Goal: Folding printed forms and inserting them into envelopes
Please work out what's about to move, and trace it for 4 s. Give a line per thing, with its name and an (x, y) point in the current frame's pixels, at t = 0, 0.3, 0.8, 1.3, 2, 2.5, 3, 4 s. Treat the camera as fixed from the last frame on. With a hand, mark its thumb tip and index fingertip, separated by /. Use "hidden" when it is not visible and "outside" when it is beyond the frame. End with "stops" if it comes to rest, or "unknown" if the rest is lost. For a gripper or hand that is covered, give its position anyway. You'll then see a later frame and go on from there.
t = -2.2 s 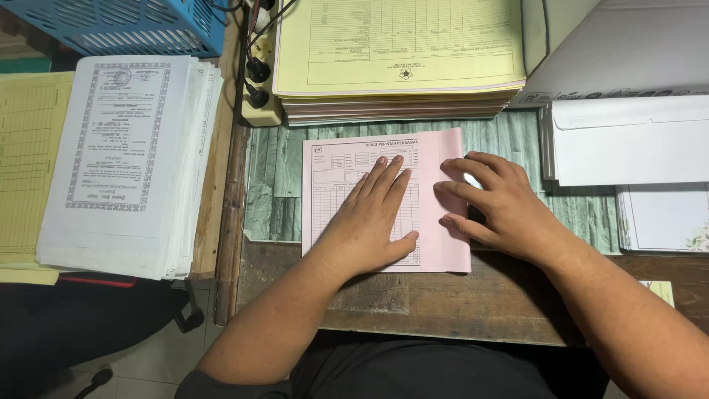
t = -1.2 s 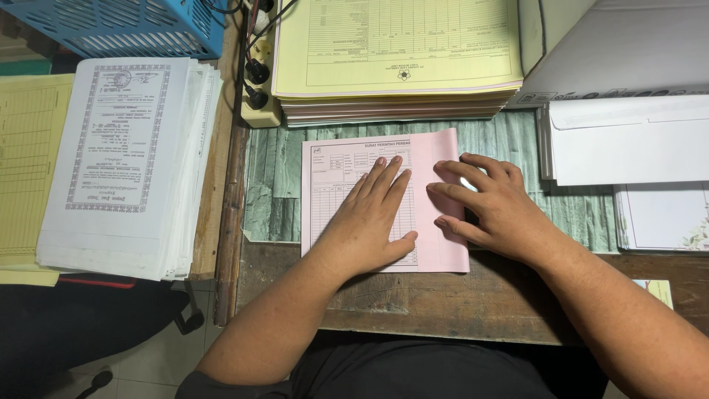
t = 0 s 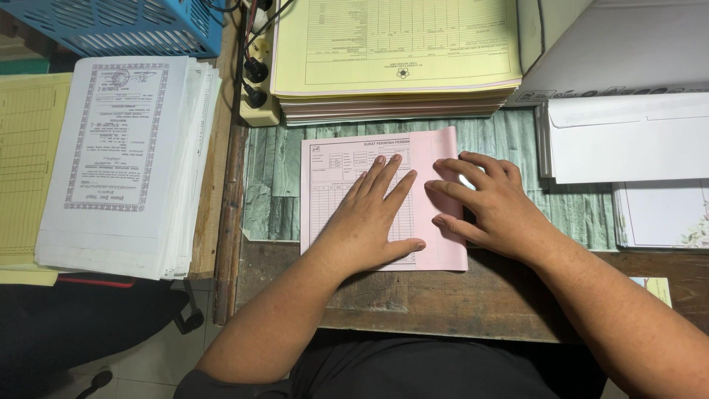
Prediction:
left hand: (423, 248)/(412, 175) (422, 248)/(414, 177) (423, 261)/(413, 178) stops
right hand: (436, 219)/(429, 185) (436, 220)/(428, 185) (435, 220)/(429, 184) (436, 223)/(429, 183) (434, 229)/(428, 183) (434, 230)/(428, 182) (433, 225)/(433, 169) (466, 320)/(454, 247)

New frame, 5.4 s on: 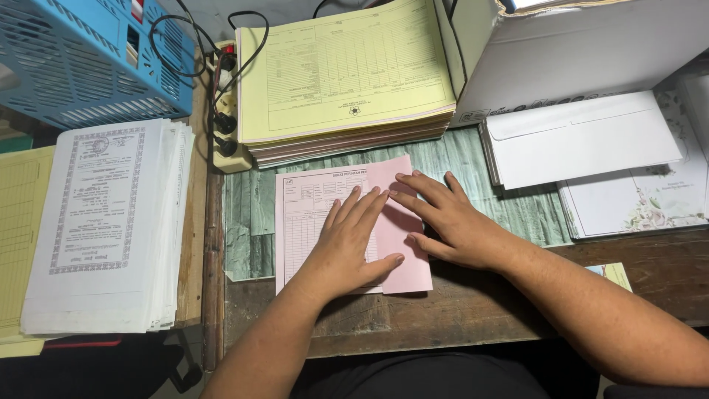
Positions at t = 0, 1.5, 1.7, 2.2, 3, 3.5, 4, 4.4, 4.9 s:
pink printed form: (352, 229) (362, 231) (362, 232) (363, 228) (362, 230) (377, 224) stops
left hand: (400, 265)/(385, 196) (372, 240)/(375, 230) (371, 238)/(374, 228) (371, 241)/(377, 225) (378, 248)/(387, 227) (381, 245)/(383, 207) (380, 246)/(382, 210) (380, 245)/(382, 211) (376, 231)/(370, 195)
right hand: (409, 239)/(389, 196) (413, 247)/(380, 220) (415, 252)/(385, 228) (445, 229)/(410, 222) (427, 258)/(392, 238) (478, 204)/(461, 202) (478, 203)/(460, 203) (484, 206)/(456, 208) (460, 216)/(450, 209)

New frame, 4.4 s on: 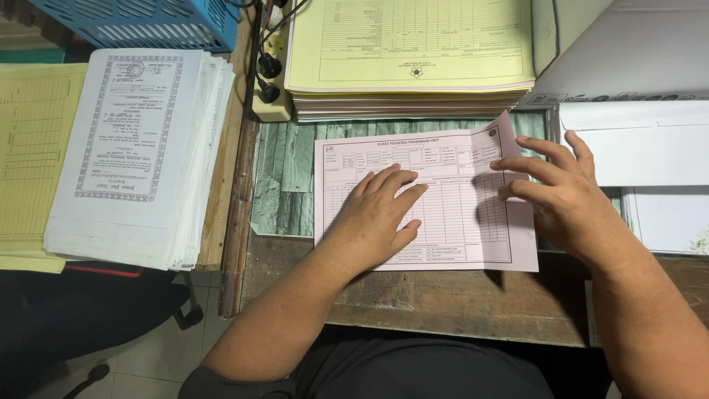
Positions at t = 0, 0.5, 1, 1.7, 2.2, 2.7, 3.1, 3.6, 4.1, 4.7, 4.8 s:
pink printed form: (421, 199) (423, 202) (438, 189) (435, 194) (430, 196) (407, 202) (398, 202) stops
left hand: (415, 223)/(424, 187) (418, 208)/(418, 168) (399, 188)/(394, 167) (420, 197)/(413, 185) (423, 208)/(420, 186) (418, 238)/(419, 188) (447, 248)/(440, 181) (446, 248)/(440, 183) (442, 239)/(441, 180) (435, 241)/(441, 181) (436, 241)/(441, 180)
right hand: (534, 200)/(506, 197) (511, 207)/(504, 197) (531, 192)/(519, 186) (529, 176)/(514, 188) (511, 204)/(510, 181) (465, 208)/(464, 161) (451, 214)/(456, 162) (448, 233)/(461, 174) (466, 248)/(460, 191) (464, 355)/(444, 281) (469, 352)/(446, 286)

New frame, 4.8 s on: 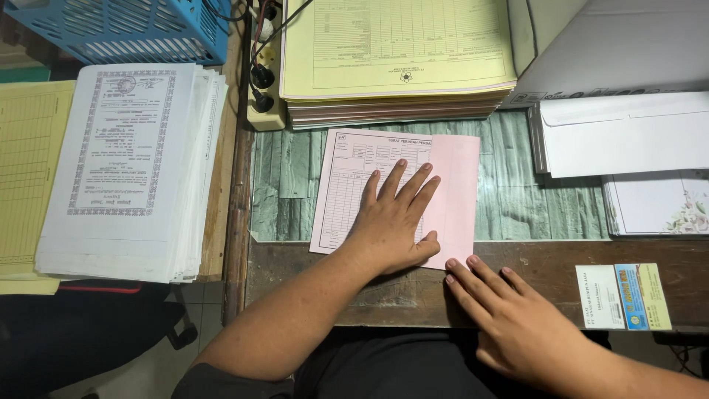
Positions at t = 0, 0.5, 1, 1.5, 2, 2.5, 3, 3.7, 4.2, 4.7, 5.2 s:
pink printed form: (397, 198) (401, 196) (435, 177) (436, 160) (424, 169) (410, 207) (409, 205) (422, 200) (424, 201) (421, 201) (408, 200)
left hand: (436, 236)/(436, 178) (432, 230)/(434, 164) (412, 208)/(390, 136) (431, 229)/(428, 182) (429, 217)/(438, 174) (439, 244)/(436, 187) (439, 239)/(429, 183) (424, 244)/(429, 188) (425, 243)/(427, 188) (424, 243)/(427, 187) (395, 212)/(395, 154)
right hand: (474, 343)/(448, 280) (443, 202)/(468, 132) (496, 192)/(540, 125) (477, 198)/(460, 185) (482, 200)/(468, 185) (486, 190)/(475, 162) (482, 184)/(522, 119) (495, 178)/(485, 149) (484, 195)/(461, 164) (473, 202)/(467, 142) (452, 215)/(444, 191)

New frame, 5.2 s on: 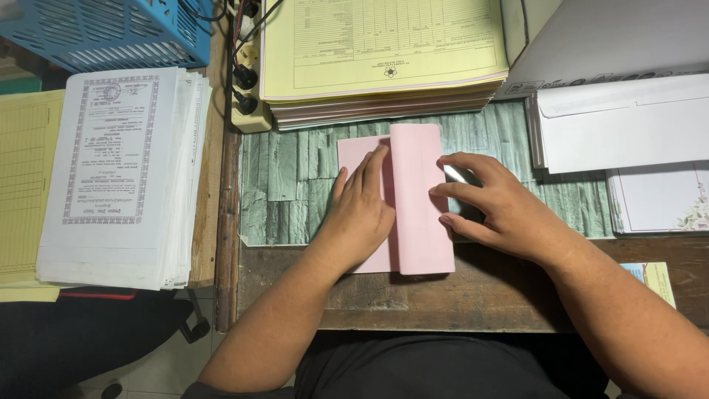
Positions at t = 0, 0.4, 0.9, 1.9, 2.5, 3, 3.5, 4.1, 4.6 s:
left hand: (383, 215)/(383, 154) (396, 214)/(400, 164) (408, 218)/(407, 170) (412, 228)/(408, 173) (417, 241)/(406, 170) (419, 270)/(405, 171) (418, 275)/(407, 168) stops
right hand: (442, 217)/(434, 193) (437, 215)/(431, 186) (438, 215)/(438, 172) (443, 230)/(442, 182) (443, 236)/(440, 174) (445, 250)/(441, 178) (456, 276)/(429, 183) (457, 272)/(431, 181) (442, 263)/(426, 180)

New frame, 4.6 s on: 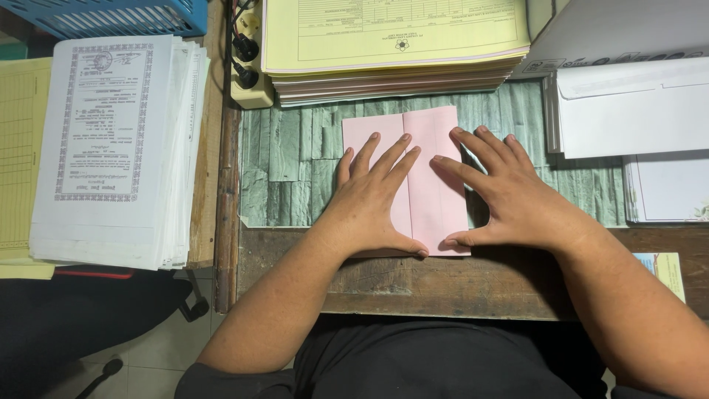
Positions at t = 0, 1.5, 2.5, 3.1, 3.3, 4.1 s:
right hand: (448, 248)/(435, 162) (441, 222)/(439, 142) (468, 312)/(459, 228) (441, 196)/(446, 131) (447, 196)/(447, 129) (463, 196)/(469, 123)

